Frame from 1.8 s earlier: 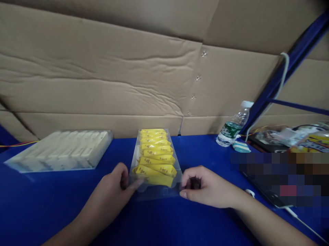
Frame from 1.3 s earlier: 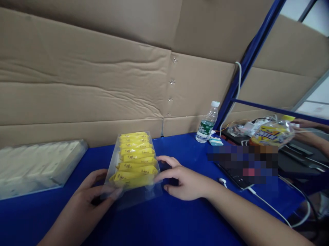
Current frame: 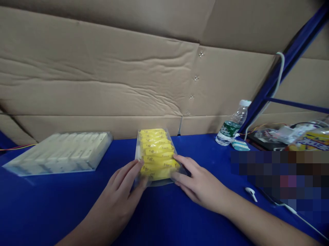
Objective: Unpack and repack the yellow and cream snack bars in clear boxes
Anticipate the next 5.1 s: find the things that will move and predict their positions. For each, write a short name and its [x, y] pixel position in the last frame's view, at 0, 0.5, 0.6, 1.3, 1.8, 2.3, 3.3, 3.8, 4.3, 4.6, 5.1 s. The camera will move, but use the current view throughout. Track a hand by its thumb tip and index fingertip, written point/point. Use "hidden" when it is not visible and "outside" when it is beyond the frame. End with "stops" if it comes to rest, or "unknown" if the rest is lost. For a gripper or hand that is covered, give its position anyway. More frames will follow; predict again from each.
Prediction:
left hand: [135, 187]/[147, 180] [141, 197]/[146, 194] [142, 198]/[146, 195] [143, 193]/[148, 197] [136, 192]/[149, 196] [146, 191]/[149, 201] [144, 194]/[152, 184] [146, 189]/[150, 189] [146, 190]/[152, 186] [148, 190]/[152, 186] [147, 189]/[153, 181]
right hand: [180, 180]/[171, 176] [175, 184]/[171, 185] [175, 185]/[173, 188] [176, 190]/[177, 193] [177, 195]/[178, 196] [174, 194]/[178, 195] [173, 191]/[179, 195] [174, 188]/[176, 192] [173, 188]/[174, 191] [173, 188]/[174, 191] [172, 186]/[172, 188]

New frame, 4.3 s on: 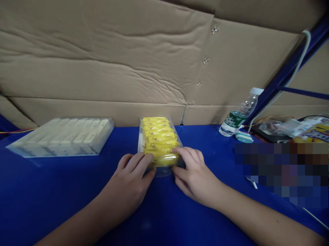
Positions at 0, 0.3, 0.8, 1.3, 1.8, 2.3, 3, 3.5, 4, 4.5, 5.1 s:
left hand: [150, 175]/[155, 171] [152, 174]/[155, 171] [151, 173]/[156, 167] [151, 175]/[156, 169] [152, 181]/[153, 176] [149, 186]/[156, 176] [141, 185]/[154, 177] [139, 182]/[153, 177] [142, 182]/[153, 178] [139, 178]/[152, 176] [145, 178]/[157, 173]

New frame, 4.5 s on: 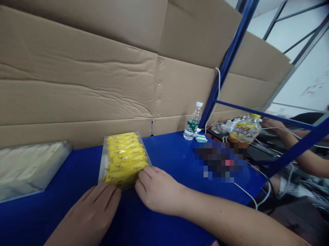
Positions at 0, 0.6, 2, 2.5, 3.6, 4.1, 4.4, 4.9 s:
clear box of yellow snack bars: [125, 161] [124, 160] [122, 160] [124, 159] [107, 200] [104, 183] outside outside
left hand: [99, 204]/[118, 197] [105, 201]/[121, 191] [112, 189]/[110, 177] [113, 184]/[106, 169] outside/[138, 195] [93, 205]/[117, 191] [9, 173]/[21, 149] [88, 182]/[88, 162]
right hand: [139, 188]/[141, 188] [140, 185]/[141, 186] [147, 171]/[142, 163] [143, 174]/[142, 157] [145, 174]/[144, 157] [154, 155]/[153, 146] [150, 160]/[151, 148] [150, 164]/[148, 158]

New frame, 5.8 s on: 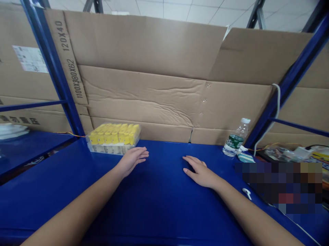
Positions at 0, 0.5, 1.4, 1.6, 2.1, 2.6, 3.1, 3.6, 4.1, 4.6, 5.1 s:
clear box of yellow snack bars: [114, 135] [114, 135] [118, 138] [124, 140] [161, 153] [165, 158] [168, 159] [168, 160] [167, 161] [167, 158] [169, 159]
left hand: [147, 147]/[147, 151] [133, 143]/[139, 143] [143, 145]/[146, 146] [150, 149]/[152, 152] [175, 173]/[174, 179] [163, 182]/[171, 175] [157, 171]/[164, 155] [154, 173]/[162, 156] [155, 178]/[161, 155] stops
right hand: [184, 168]/[182, 158] [184, 169]/[183, 158] [184, 169]/[183, 158] [184, 168]/[183, 156] [183, 156]/[181, 161] [185, 162]/[186, 157] [190, 162]/[188, 155] [191, 165]/[187, 156] [195, 171]/[187, 156] [193, 164]/[189, 153] [193, 155]/[200, 159]

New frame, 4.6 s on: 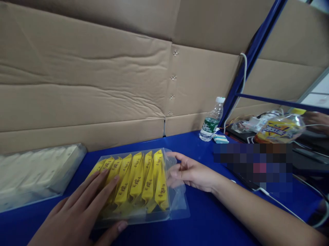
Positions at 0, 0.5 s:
right hand: [172, 180]/[165, 157] [170, 164]/[180, 166]

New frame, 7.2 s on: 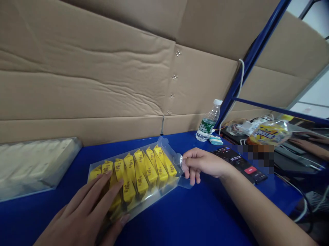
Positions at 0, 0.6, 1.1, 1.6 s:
clear box of yellow snack bars: [134, 181] [131, 176] [131, 173] [133, 173]
left hand: [119, 217]/[122, 181] [115, 211]/[119, 177] [117, 205]/[120, 174] [115, 205]/[122, 175]
right hand: [179, 164]/[185, 172] [174, 184]/[177, 182] [173, 172]/[174, 173] [173, 157]/[174, 157]

